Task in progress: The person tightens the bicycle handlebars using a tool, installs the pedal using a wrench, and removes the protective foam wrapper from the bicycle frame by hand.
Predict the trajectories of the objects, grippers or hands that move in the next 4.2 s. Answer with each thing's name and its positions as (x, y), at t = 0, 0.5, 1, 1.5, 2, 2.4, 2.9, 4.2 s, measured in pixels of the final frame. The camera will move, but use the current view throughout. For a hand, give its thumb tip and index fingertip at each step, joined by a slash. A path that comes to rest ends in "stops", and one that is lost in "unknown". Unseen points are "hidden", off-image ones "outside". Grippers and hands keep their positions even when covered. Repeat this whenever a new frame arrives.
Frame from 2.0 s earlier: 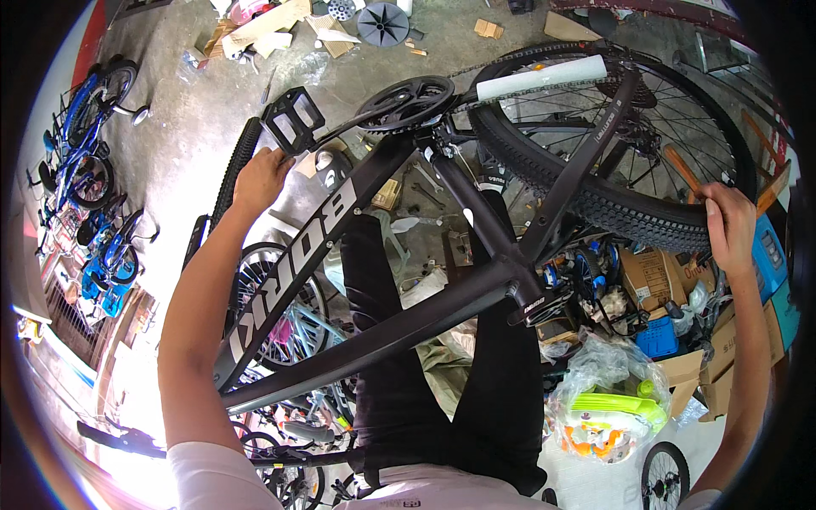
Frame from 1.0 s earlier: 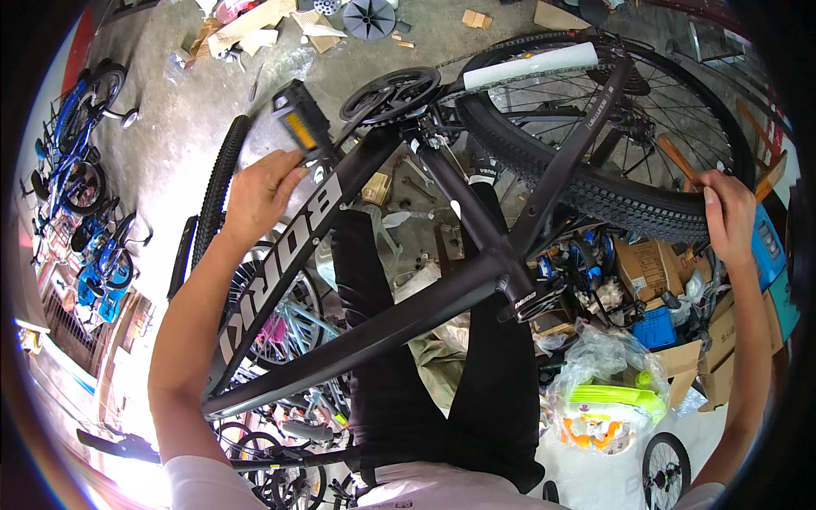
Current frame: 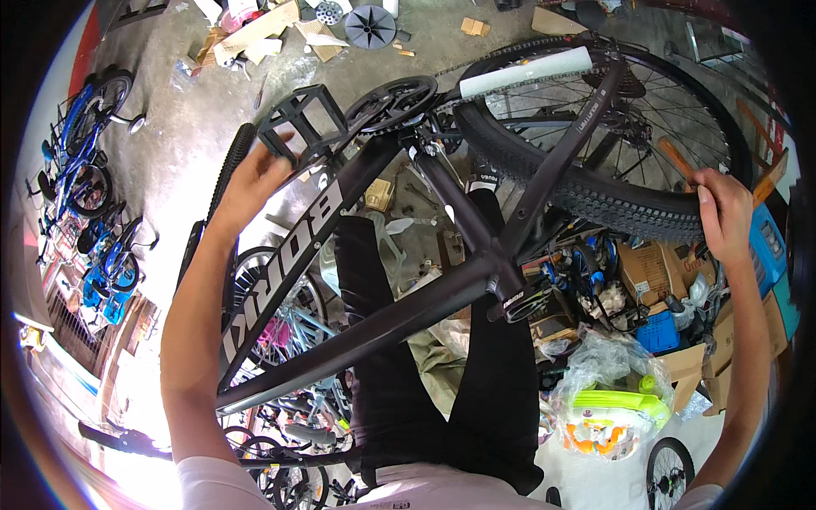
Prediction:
steel open-end wrench: (297, 172) (301, 179) (302, 174) (300, 176) (311, 173) (322, 176) (318, 182) (307, 180)
left hand: (289, 167)/(286, 144) (306, 184)/(283, 198) (297, 180)/(292, 180) (302, 180)/(287, 191) (304, 179)/(299, 186) (304, 184)/(315, 175) (310, 178)/(304, 191) (299, 180)/(295, 189)
right hand: (704, 187)/(700, 183) (703, 186)/(700, 183) (701, 184)/(699, 183) (681, 176)/(687, 184) (674, 177)/(688, 193) (676, 177)/(688, 191) (683, 183)/(694, 193) (654, 179)/(670, 192)

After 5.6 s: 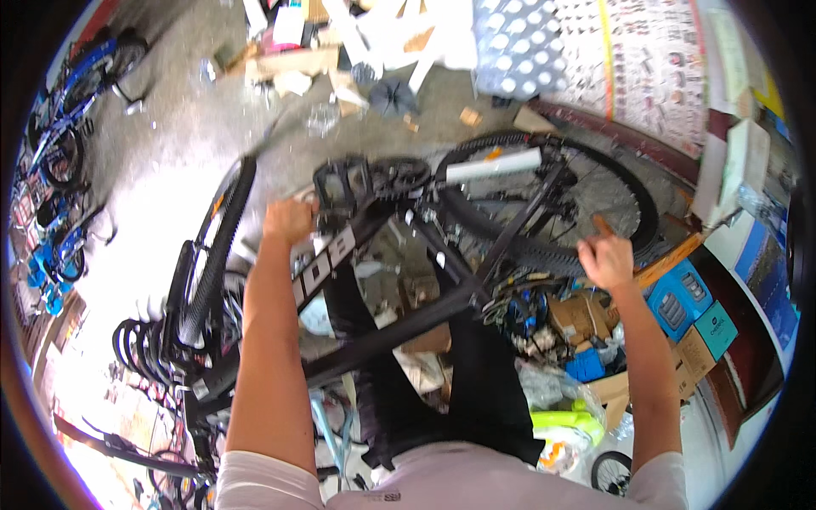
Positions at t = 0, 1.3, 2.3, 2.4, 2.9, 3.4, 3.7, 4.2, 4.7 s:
steel open-end wrench: (314, 212) (303, 242) (342, 169) (337, 163) (386, 166) (471, 126) (506, 272) (368, 279) (396, 235)
black bicycle pedal: (344, 186) (344, 186) (344, 186) (344, 186) (401, 184) (475, 139) stops
left hand: (312, 218)/(308, 217) (303, 252)/(279, 254) (359, 182)/(345, 199) (362, 181)/(345, 198) (406, 158)/(407, 149) (473, 130)/(469, 121) (528, 296)/(530, 287) (380, 291)/(374, 292) (406, 243)/(401, 246)
right hand: (583, 247)/(592, 258) (580, 250)/(590, 262) (581, 252)/(590, 263) (580, 252)/(589, 263) (578, 255)/(588, 264) (576, 255)/(586, 264) (580, 255)/(589, 265) (596, 258)/(602, 267) (611, 259)/(614, 264)

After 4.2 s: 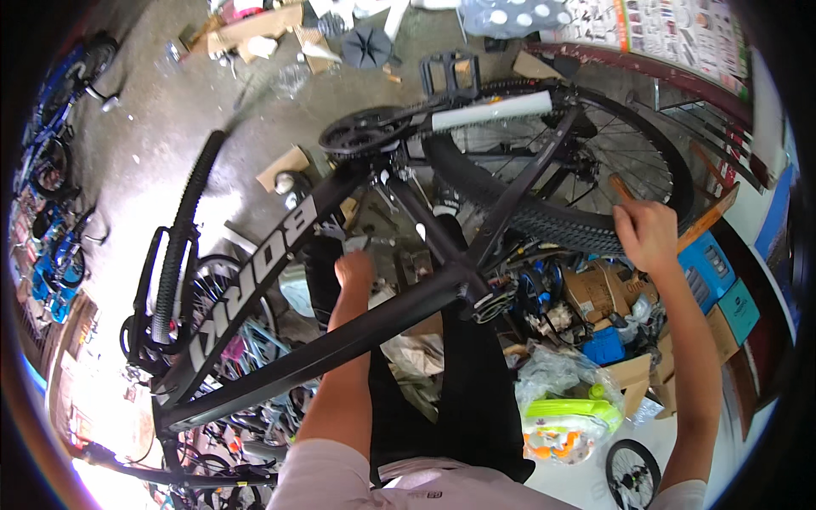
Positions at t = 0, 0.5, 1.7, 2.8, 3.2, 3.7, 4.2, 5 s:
steel open-end wrench: (356, 246) (386, 196) hidden hidden hidden hidden hidden (406, 192)
left hand: (369, 259)/(364, 260) (395, 204)/(391, 208) (543, 151)/(573, 120) (477, 117)/(477, 107) (477, 112)/(475, 106) (473, 107)/(471, 104) (479, 120)/(474, 110) (472, 110)/(474, 108)
right hand: (620, 209)/(627, 222) (639, 211)/(641, 218) (594, 211)/(607, 226) (605, 218)/(618, 230) stops

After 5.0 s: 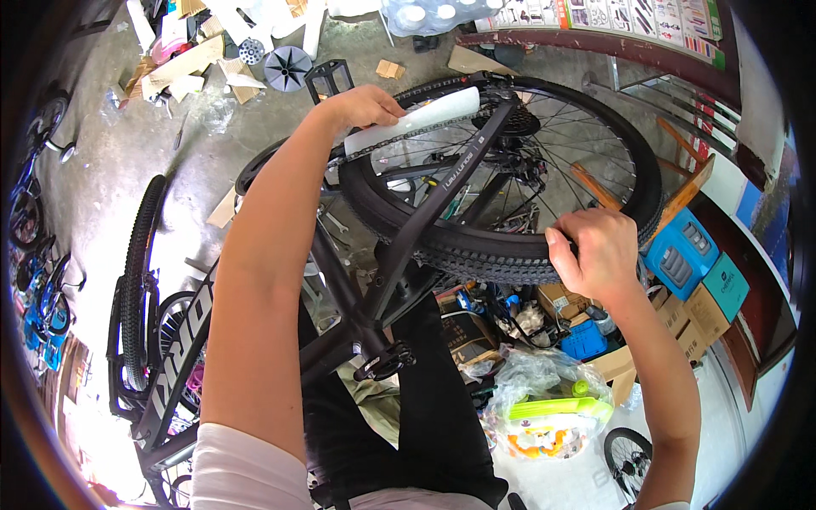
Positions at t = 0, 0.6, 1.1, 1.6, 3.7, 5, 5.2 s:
left hand: (395, 122)/(400, 119) (392, 110)/(389, 111) (390, 124)/(392, 124) (382, 101)/(377, 103) (393, 117)/(390, 115) (391, 102)/(385, 107) (407, 114)/(395, 104)

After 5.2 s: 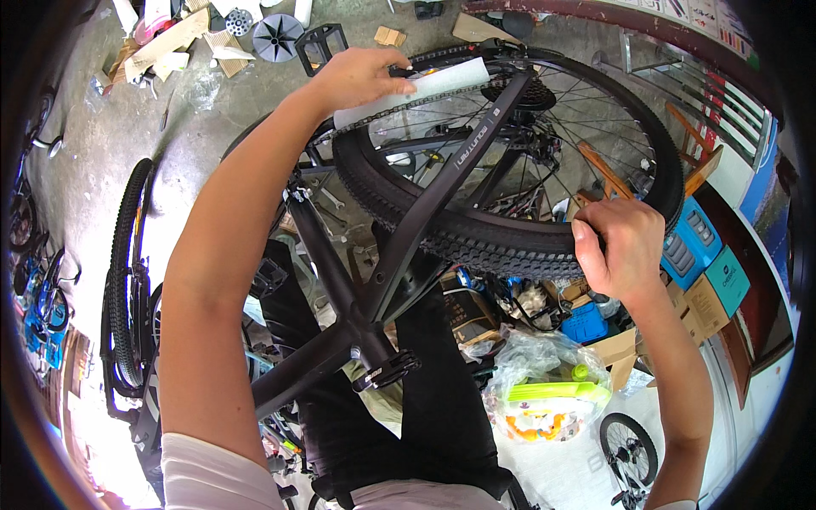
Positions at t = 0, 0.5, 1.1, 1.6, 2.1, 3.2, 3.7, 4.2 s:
left hand: (410, 82)/(396, 71) (365, 75)/(374, 65) (369, 109)/(367, 106) (391, 107)/(391, 95) (393, 113)/(393, 100) (394, 123)/(381, 108) (394, 103)/(388, 87) (396, 89)/(393, 90)
right hand: (573, 228)/(589, 232) (573, 228)/(589, 231) (566, 205)/(578, 189) (429, 97)/(417, 88) (417, 89)/(417, 84) (414, 76)/(416, 73) (423, 69)/(426, 64) (439, 73)/(447, 65)

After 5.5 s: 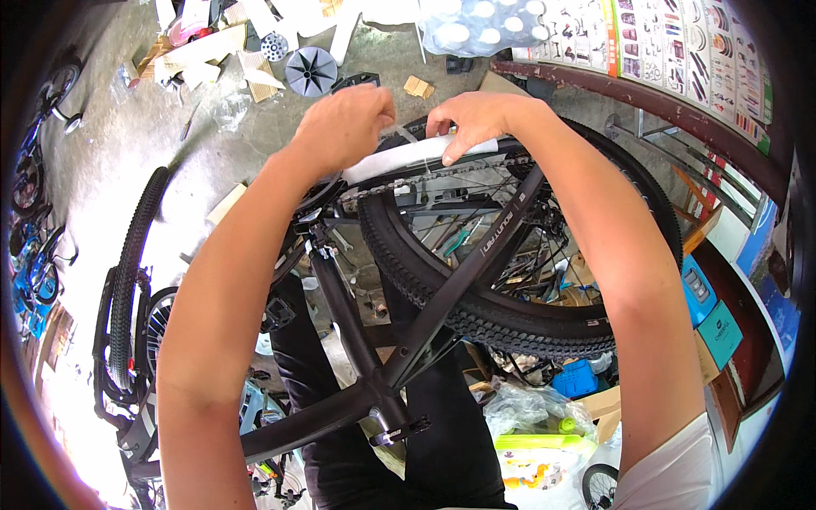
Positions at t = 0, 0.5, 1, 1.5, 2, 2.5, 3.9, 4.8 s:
white foam wrapper: (420, 154) (416, 157) (472, 57) (490, 125) (368, 497) outside hidden hidden
clear tape strip: (403, 133) (390, 110) (333, 86) (239, 168) hidden hidden hidden hidden
left hand: (383, 119)/(379, 117) (362, 93)/(353, 92) (316, 91)/(309, 96) (206, 233)/(225, 233) unknown
right hand: (449, 160)/(436, 135) (441, 163)/(432, 140) (477, 74)/(481, 64) (515, 131)/(489, 148) outside/(359, 468) outside unknown

